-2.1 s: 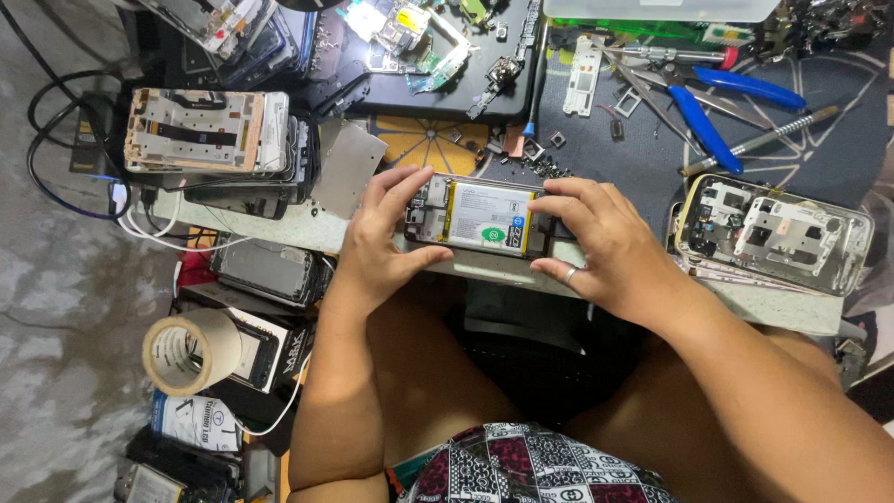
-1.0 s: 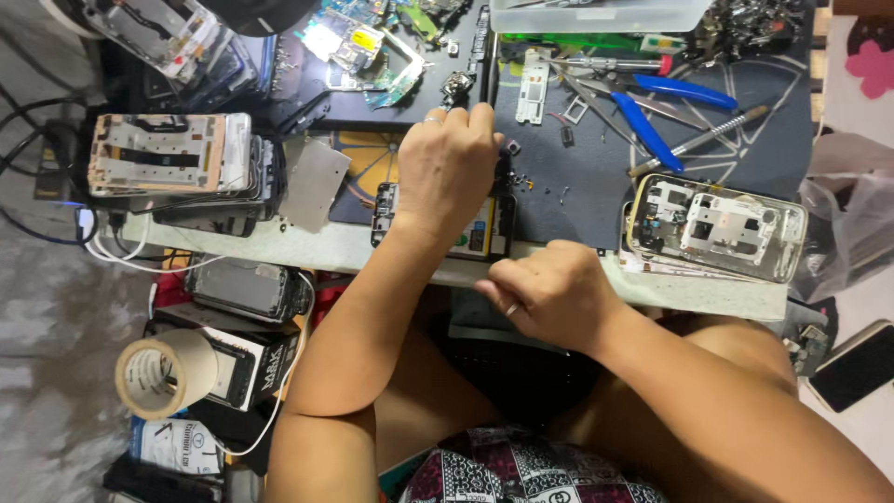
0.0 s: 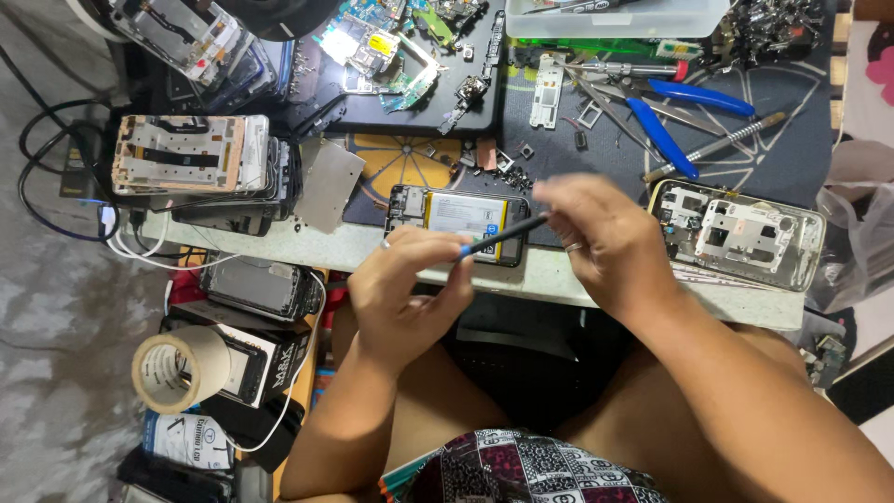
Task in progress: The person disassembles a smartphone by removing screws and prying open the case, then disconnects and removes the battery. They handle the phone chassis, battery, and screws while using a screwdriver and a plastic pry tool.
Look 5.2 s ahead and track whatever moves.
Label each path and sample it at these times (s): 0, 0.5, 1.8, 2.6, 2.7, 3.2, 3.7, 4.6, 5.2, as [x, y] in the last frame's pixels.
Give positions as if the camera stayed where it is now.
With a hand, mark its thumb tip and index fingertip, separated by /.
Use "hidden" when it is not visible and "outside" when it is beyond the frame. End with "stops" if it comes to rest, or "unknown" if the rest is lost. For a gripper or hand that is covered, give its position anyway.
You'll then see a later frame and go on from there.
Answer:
phone chassis with battery: [457, 224] [457, 224] [457, 224] [457, 224] [457, 224] [435, 222] [463, 200] [458, 229] [459, 221]
black screwdriver with blue cap: [506, 235] [443, 244] [351, 213] [353, 212] [351, 204] [356, 207] [358, 209] [353, 210] [349, 209]
blue-handled cutting pliers: [661, 110] [661, 110] [651, 86] [625, 89] [611, 111] stops
left hand: [464, 258]/[452, 250] [434, 245]/[401, 224] [331, 208]/[287, 190] [336, 205]/[295, 188] [338, 205]/[296, 188] [339, 202]/[300, 186] [340, 203]/[303, 184] [341, 206]/[301, 184] [337, 205]/[294, 196]
right hand: [544, 216]/[539, 188] [509, 263]/[508, 249] [694, 153]/[689, 133] [624, 136]/[633, 110] [559, 176]/[575, 139] [480, 276]/[467, 224] [507, 251]/[506, 198] [506, 276]/[491, 192] [524, 270]/[504, 168]

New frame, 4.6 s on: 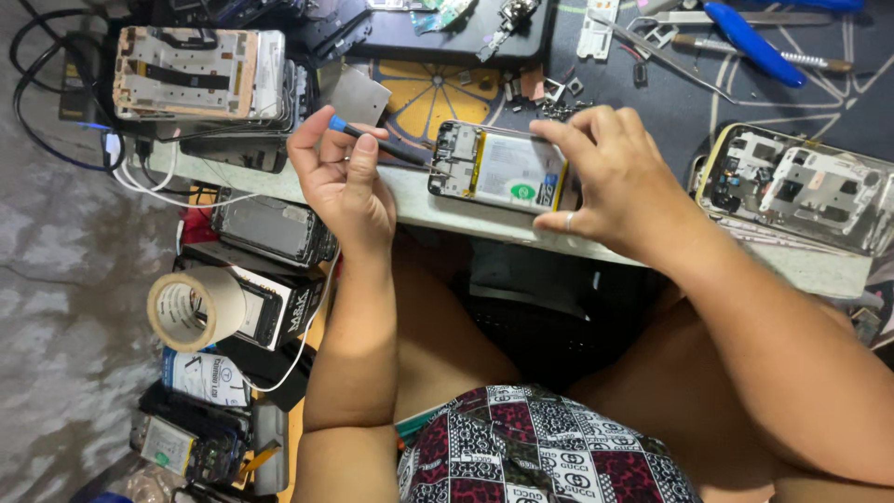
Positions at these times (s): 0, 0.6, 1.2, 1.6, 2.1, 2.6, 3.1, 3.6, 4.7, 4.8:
phone chassis with battery: [504, 170] [506, 164] [509, 158] [506, 155] [510, 152] [641, 72] [735, 51] [716, 82] [555, 185] [535, 186]
black screwdriver with blue cap: [384, 144] [381, 142] [353, 149] [409, 164] [389, 167] [410, 156] [463, 217] [430, 223] [368, 194] [389, 203]
pink phone back cover with loose parts: hidden hidden hidden hidden hidden [508, 157] [505, 160] [466, 150] [398, 121] [425, 123]
left hand: [369, 139]/[326, 111] [367, 137]/[319, 123] [380, 148]/[343, 114] [429, 164]/[418, 141] [437, 154]/[427, 142] [461, 143]/[451, 124] [453, 197]/[470, 184] [417, 196]/[433, 179] [356, 176]/[371, 156] [371, 175]/[392, 155]
right hand: [544, 228]/[538, 131] [565, 222]/[558, 103] [557, 220]/[556, 100] [558, 220]/[554, 114] [552, 218]/[555, 117] [661, 76]/[684, 61] [825, 53]/[794, 65] [790, 86]/[772, 76] [565, 226]/[617, 180] [547, 218]/[600, 173]

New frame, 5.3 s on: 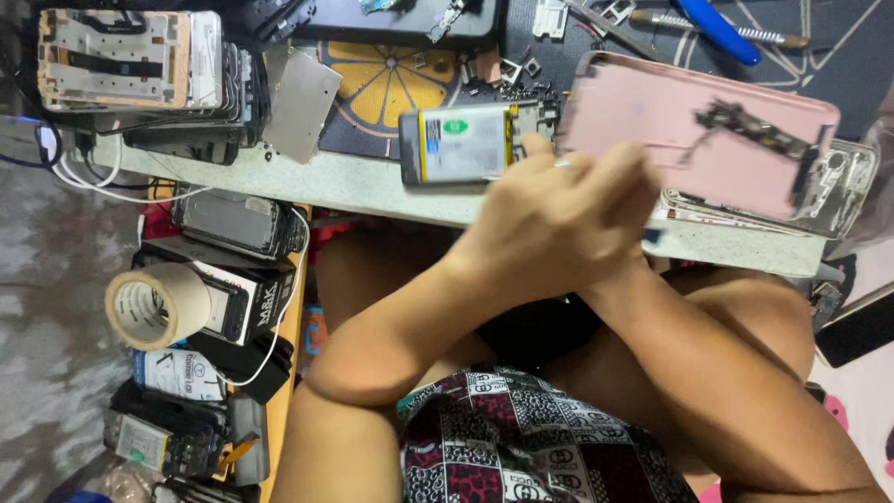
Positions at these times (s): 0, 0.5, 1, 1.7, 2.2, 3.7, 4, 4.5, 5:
phone chassis with battery: [478, 142] [475, 137] [475, 148] [513, 145] [523, 129] [528, 139] [529, 136] [534, 141] [536, 135]
black screwdriver with blue cap: [647, 233] [757, 186] [364, 180] [336, 144] [370, 76] [453, 65] [466, 73] [448, 55] [471, 56]
pink phone back cover with loose parts: [698, 136] [749, 108] [754, 75] stops
left hand: [633, 196]/[630, 182] [731, 159]/[713, 161] [338, 180]/[405, 157] [319, 111]/[348, 108] [410, 82]/[293, 21] [466, 81]/[432, 28] [469, 80]/[456, 29] [483, 62]/[441, 10] [478, 65]/[464, 20]
right hand: [497, 190]/[505, 151] [497, 203]/[528, 123] [513, 197]/[545, 107] [537, 199]/[545, 125] [504, 182]/[506, 120] [520, 192]/[513, 136] [520, 189]/[513, 134] [524, 190]/[518, 143] [525, 186]/[519, 141]

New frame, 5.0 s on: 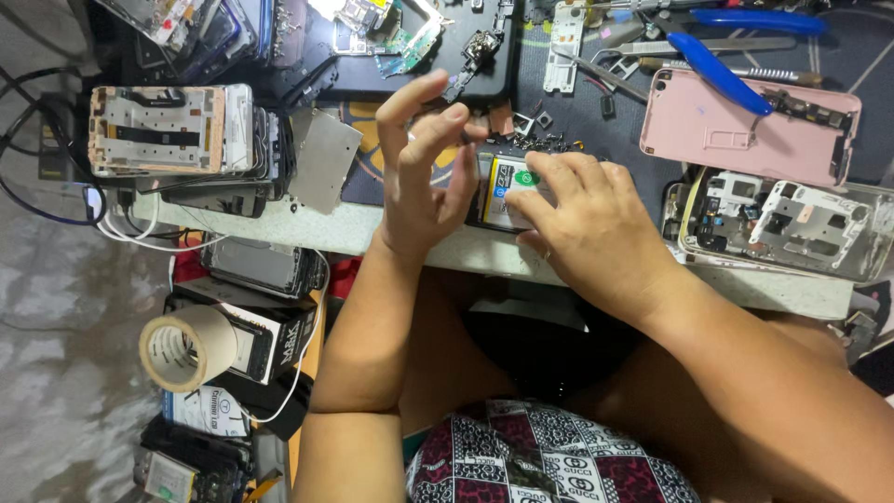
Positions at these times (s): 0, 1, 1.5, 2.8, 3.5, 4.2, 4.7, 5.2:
black screwdriver with blue cap: [465, 136] [460, 136] [457, 137] [446, 134] [451, 135] [457, 141] stops
left hand: [474, 140]/[456, 109] [471, 141]/[448, 109] [467, 139]/[443, 103] [467, 138]/[419, 102] [475, 138]/[429, 107] [481, 140]/[444, 110] stops
right hand: [525, 240]/[517, 201] [525, 242]/[491, 189] [523, 242]/[493, 192] [524, 247]/[504, 194] stops

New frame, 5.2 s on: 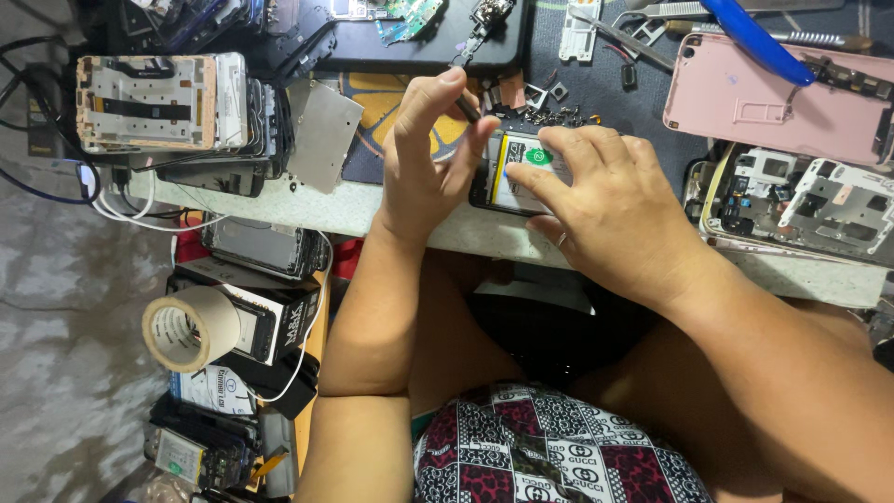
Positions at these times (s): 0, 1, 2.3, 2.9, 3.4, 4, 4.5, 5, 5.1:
phone chassis with battery: [542, 173] [543, 171] [580, 177] [559, 179] stops
black screwdriver with blue cap: [468, 108] [448, 93] [421, 89] [484, 117] [491, 114] [493, 114] [454, 110] [490, 122] [491, 123]
left hand: [486, 115]/[452, 75] [472, 104]/[414, 61] [449, 99]/[371, 61] [498, 124]/[456, 85] [503, 121]/[472, 82] [502, 124]/[478, 82] [475, 120]/[418, 81] [499, 133]/[465, 98] [502, 130]/[468, 98]
right hand: [540, 231]/[516, 171] [540, 228]/[516, 170] [497, 135]/[496, 127] [559, 223]/[568, 173] [559, 228]/[565, 167] stops

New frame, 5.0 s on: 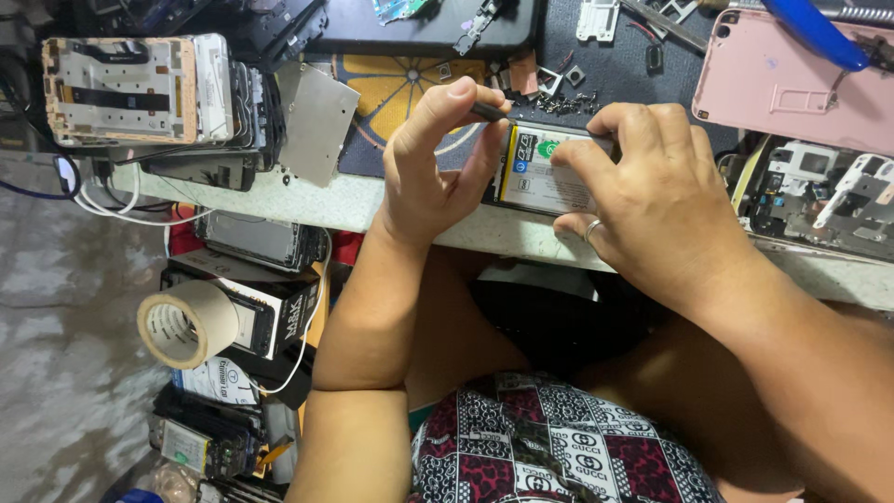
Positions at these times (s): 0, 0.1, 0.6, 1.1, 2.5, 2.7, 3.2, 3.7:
phone chassis with battery: [559, 170] [560, 171] [559, 161] [560, 163] [588, 170] stops
black screwdriver with blue cap: [487, 110] [489, 111] [445, 117] [472, 124] [468, 151] [441, 136] [409, 90] hidden
left hand: [498, 121]/[460, 85] [501, 118]/[463, 85] [472, 121]/[410, 84] [486, 129]/[442, 99] [497, 152]/[445, 117] [466, 142]/[398, 109] [431, 100]/[379, 57] [494, 132]/[519, 95]
right hand: [563, 227]/[562, 156] [563, 227]/[562, 156] [562, 218]/[569, 151] [564, 219]/[569, 151] [561, 227]/[556, 163] [587, 228]/[577, 170] [796, 136]/[777, 91] [858, 12]/outside

